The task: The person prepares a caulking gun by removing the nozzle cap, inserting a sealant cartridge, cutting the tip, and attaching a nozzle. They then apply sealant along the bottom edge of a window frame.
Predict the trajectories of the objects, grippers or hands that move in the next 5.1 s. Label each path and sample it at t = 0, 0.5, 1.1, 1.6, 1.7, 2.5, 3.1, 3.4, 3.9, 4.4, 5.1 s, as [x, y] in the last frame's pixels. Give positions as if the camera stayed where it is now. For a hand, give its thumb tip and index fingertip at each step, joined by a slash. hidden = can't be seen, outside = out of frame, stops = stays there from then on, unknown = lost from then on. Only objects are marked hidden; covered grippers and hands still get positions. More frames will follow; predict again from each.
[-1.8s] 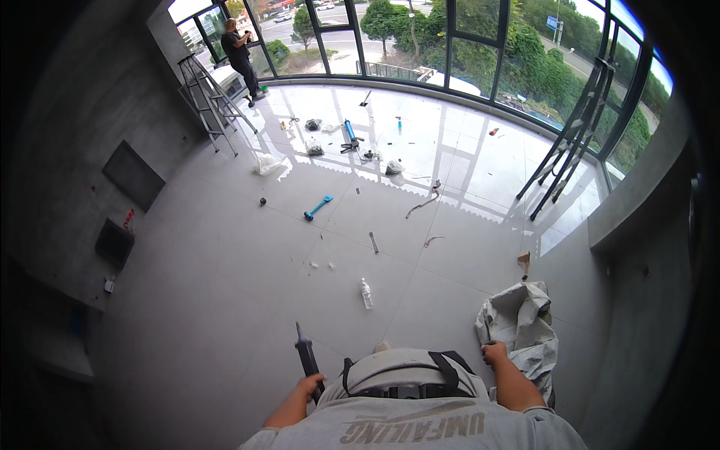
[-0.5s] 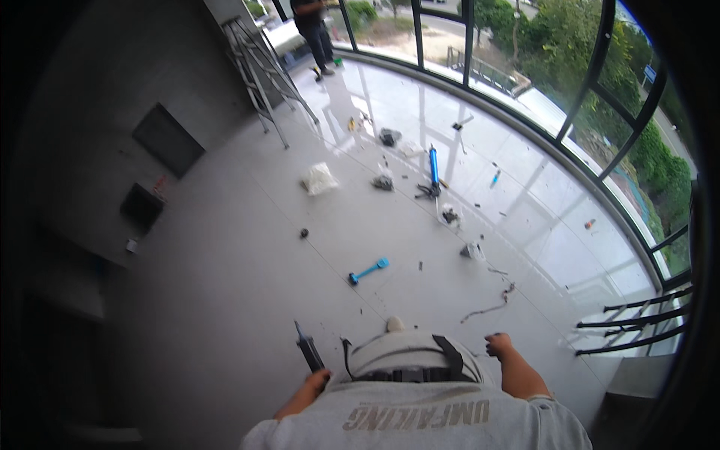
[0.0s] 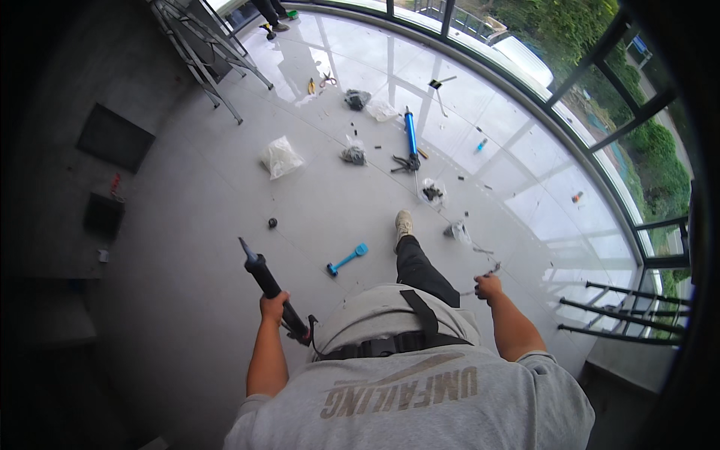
black caulking gun: [277, 297] [284, 274] [252, 162] [259, 117] [267, 107] [283, 56] [298, 4] outside outside outside outside
left hand: [287, 293]/[284, 295] [297, 290]/[292, 297] [265, 162]/[264, 168] [268, 115]/[262, 118] [274, 110]/[268, 115] [293, 58]/[291, 61] [305, 5]/[302, 6] outside outside outside outside
right hand: [473, 284]/[475, 283] [448, 156]/[450, 160] [426, 140]/[429, 143] [395, 89]/[398, 93] [398, 86]/[401, 87] [396, 47]/[399, 52] [384, 17]/[386, 20] [383, 12]/[386, 16] outside outside outside

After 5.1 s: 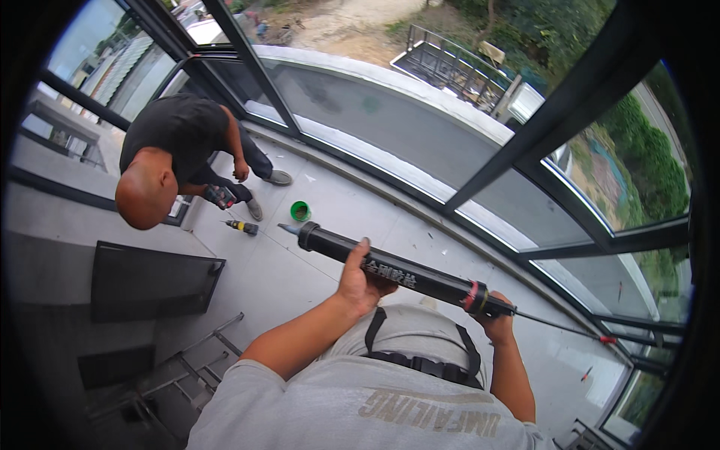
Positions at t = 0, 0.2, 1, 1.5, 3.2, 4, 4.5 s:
black caulking gun: [399, 271] [415, 268] [523, 279] [514, 284] [452, 284] [478, 280] [477, 277]
left hand: [365, 240]/[385, 255] [390, 250]/[415, 255] [545, 295]/[544, 256] [520, 285]/[525, 271] [459, 277]/[458, 267] [480, 275]/[484, 266] [477, 272]/[483, 261]
right hand: [469, 314]/[478, 306] [488, 309]/[497, 298] [533, 333]/[524, 335] [507, 337]/[493, 335] [452, 324]/[443, 331] [465, 327]/[454, 331] [467, 322]/[456, 326]

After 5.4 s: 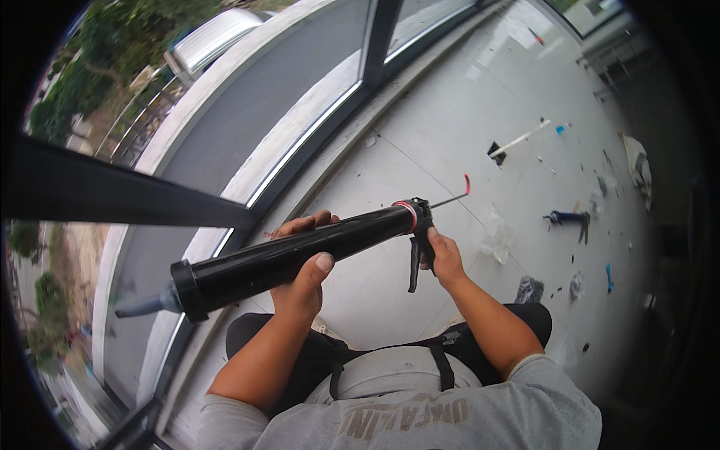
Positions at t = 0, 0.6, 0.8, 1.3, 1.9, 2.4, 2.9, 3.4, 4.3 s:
black caulking gun: [309, 254] [259, 226] [267, 245] [241, 341] [272, 410] [275, 413] [274, 411] [273, 416] [270, 417]
left hand: [328, 259]/[309, 218] [288, 243]/[283, 195] [294, 265]/[288, 216] [259, 367]/[233, 324] [300, 423]/[259, 397] [298, 432]/[259, 398] [298, 428]/[264, 397] [301, 428]/[264, 398] [297, 423]/[260, 396]
right hand: [433, 229]/[422, 250] [436, 205]/[439, 203] [393, 156]/[398, 153] [292, 207]/[274, 192] [282, 202]/[275, 196] [288, 191]/[276, 186] [287, 188]/[280, 184] [277, 180]/[281, 183] [278, 180]/[285, 184]

